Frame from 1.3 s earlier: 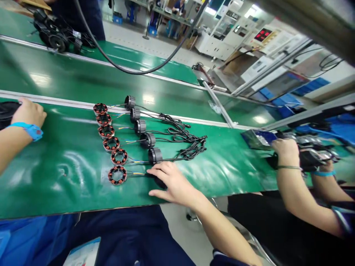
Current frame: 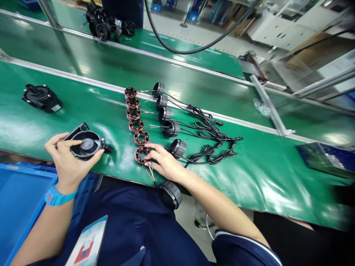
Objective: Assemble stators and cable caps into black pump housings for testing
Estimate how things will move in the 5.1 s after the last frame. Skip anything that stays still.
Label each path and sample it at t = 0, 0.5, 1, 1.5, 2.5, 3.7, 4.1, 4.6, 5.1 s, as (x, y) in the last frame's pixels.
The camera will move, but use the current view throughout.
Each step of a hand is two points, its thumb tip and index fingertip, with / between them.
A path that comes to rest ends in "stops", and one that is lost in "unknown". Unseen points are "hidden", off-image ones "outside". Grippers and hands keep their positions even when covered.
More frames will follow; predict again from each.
black pump housing: (87, 144) (127, 162) (130, 162) (129, 163) (123, 161) (139, 165) (138, 165) (140, 165) (143, 164)
copper-wound stator ring: (143, 155) (144, 169) (135, 162) (133, 163) (125, 158) hidden hidden hidden hidden
black ribbed cap with cable: (170, 195) (165, 194) (156, 193) (163, 191) (177, 188) (147, 158) (143, 158) (142, 163) (154, 163)
left hand: (103, 153)/(78, 140) (141, 172)/(116, 149) (144, 176)/(115, 147) (139, 175)/(114, 155) (137, 161)/(127, 166) (131, 175)/(133, 169) (130, 173)/(137, 171) (145, 175)/(147, 132) (143, 170)/(149, 147)
right hand: (147, 163)/(145, 161) (142, 190)/(149, 158) (134, 178)/(135, 152) (127, 184)/(128, 153) (146, 197)/(162, 150) (141, 177)/(142, 129) (147, 179)/(141, 140) (145, 179)/(129, 144) (183, 166)/(186, 159)

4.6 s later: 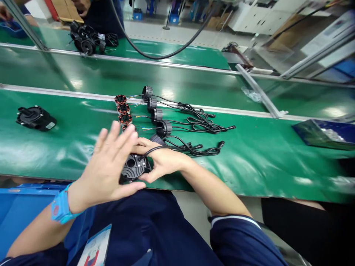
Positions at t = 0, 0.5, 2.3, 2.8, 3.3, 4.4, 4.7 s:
black pump housing: (135, 170) (134, 169) hidden hidden (279, 133) stops
black pump housing: (36, 118) (36, 118) (36, 118) (36, 118) (31, 119) (72, 149) (96, 152)
copper-wound stator ring: (134, 143) (134, 143) (134, 143) (134, 143) (134, 143) (134, 143) (142, 156)
black ribbed cap with cable: (132, 167) (144, 166) hidden hidden hidden (297, 129) (297, 129)
black ribbed cap with cable: (158, 140) (158, 140) (158, 140) (158, 140) (158, 140) (158, 140) (168, 193)
left hand: (139, 179)/(133, 137) (140, 174)/(141, 151) (191, 186)/(202, 177) (114, 131)/(103, 118) (70, 103)/(55, 111) (92, 152)/(59, 143) (109, 155)/(79, 147)
right hand: (141, 183)/(121, 151) (179, 165)/(181, 157) unknown

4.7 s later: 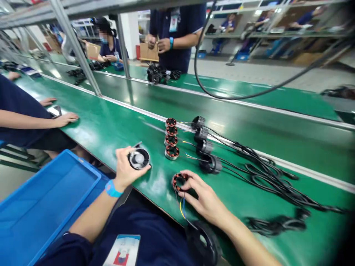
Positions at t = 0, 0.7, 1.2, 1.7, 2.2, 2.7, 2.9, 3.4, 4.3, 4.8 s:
black pump housing: (139, 157) (184, 181) (182, 182) (187, 181) (176, 171) (179, 187) (178, 189) (177, 191) (187, 197) (184, 193)
copper-wound stator ring: (180, 182) (189, 185) (184, 185) (187, 181) (176, 171) (180, 190) (179, 191) hidden hidden hidden
black ribbed cap with cable: (203, 242) (186, 221) (185, 222) (183, 222) (184, 199) (212, 171) (201, 170) (186, 180) (180, 192) (177, 190)
left hand: (149, 165)/(134, 149) (190, 203)/(171, 160) (193, 200)/(174, 159) (199, 199)/(179, 158) (183, 172)/(176, 168) (184, 198)/(175, 191) (183, 203)/(177, 193) (169, 201)/(171, 190) (183, 206)/(194, 177) (183, 198)/(188, 179)
right hand: (183, 191)/(184, 192) (180, 199)/(186, 172) (177, 199)/(182, 172) (185, 192)/(188, 176) (190, 233)/(181, 194) (197, 175)/(220, 155) (189, 180)/(197, 151) (180, 196)/(184, 162) (180, 225)/(177, 171) (187, 211)/(194, 169)

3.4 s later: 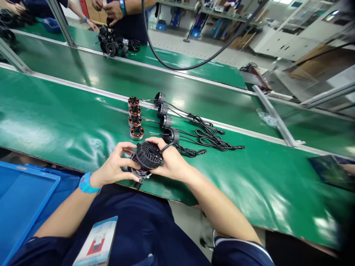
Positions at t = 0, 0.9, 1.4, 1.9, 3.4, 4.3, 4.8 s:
black pump housing: (143, 167) (147, 170) (145, 168) (149, 165) (306, 163) stops
black ribbed cap with cable: (149, 155) (144, 168) (143, 166) (144, 165) (329, 165) (327, 163) (328, 163)
left hand: (137, 178)/(138, 168) (147, 178)/(154, 151) (147, 172)/(151, 154) (153, 198)/(157, 139) (147, 177)/(144, 153) stops
right hand: (145, 171)/(145, 139) (146, 195)/(140, 149) (151, 181)/(155, 143) (159, 155)/(153, 153) (332, 166)/outside (340, 164)/(332, 171) (341, 169)/(346, 176)

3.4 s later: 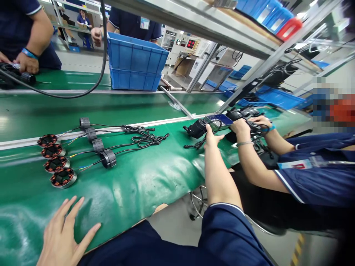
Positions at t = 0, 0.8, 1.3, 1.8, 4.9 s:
left hand: (94, 224)/(81, 198) (93, 223)/(82, 200) (93, 224)/(82, 200) (85, 221)/(74, 200) outside
right hand: (205, 126)/(219, 130) (206, 123)/(207, 128) (208, 125)/(212, 128) (212, 125)/(223, 123) unknown

